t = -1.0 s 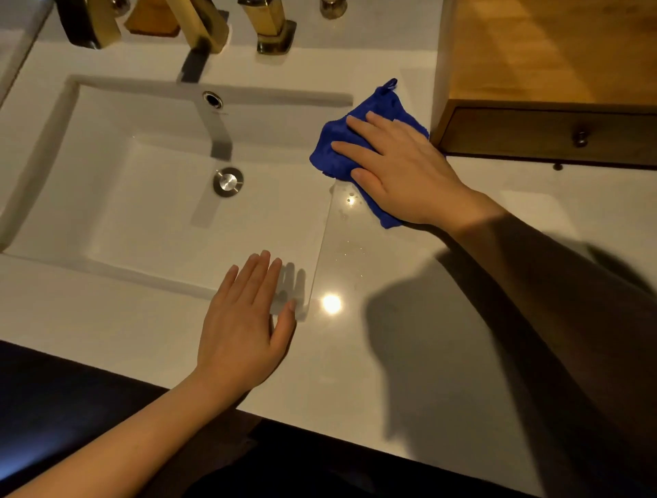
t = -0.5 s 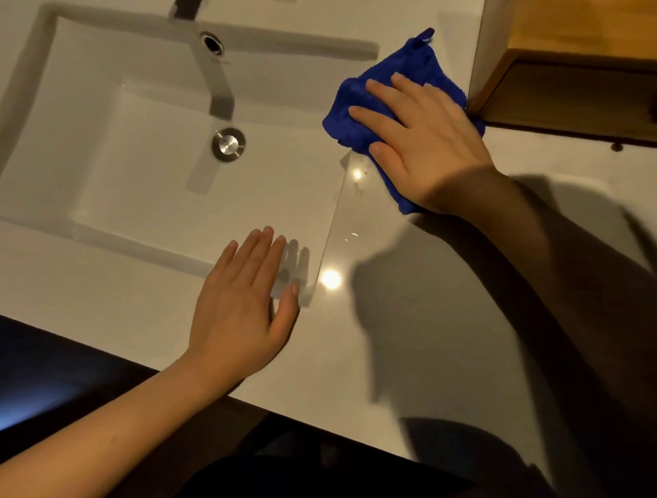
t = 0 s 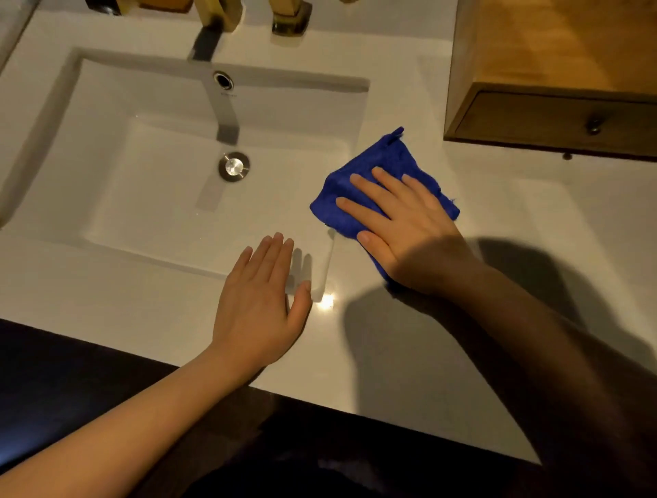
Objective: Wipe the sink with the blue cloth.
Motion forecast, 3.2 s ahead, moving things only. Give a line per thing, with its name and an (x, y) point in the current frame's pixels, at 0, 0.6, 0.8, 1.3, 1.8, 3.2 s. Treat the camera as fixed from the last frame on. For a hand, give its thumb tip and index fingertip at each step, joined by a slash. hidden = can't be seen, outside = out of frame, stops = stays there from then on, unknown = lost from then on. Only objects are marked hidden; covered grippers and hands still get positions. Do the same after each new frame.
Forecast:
blue cloth: (382, 201) (362, 320) (311, 342) (442, 274) (306, 334) (227, 330)
left hand: (304, 280)/(287, 242) (281, 271)/(277, 225) (209, 280)/(198, 232) (197, 293)/(180, 242) (198, 290)/(181, 240) (176, 354)/(194, 319)
right hand: (363, 223)/(347, 197) (326, 355)/(329, 308) (275, 375)/(286, 331) (405, 261)/(415, 220) (254, 351)/(270, 299) (213, 297)/(222, 243)

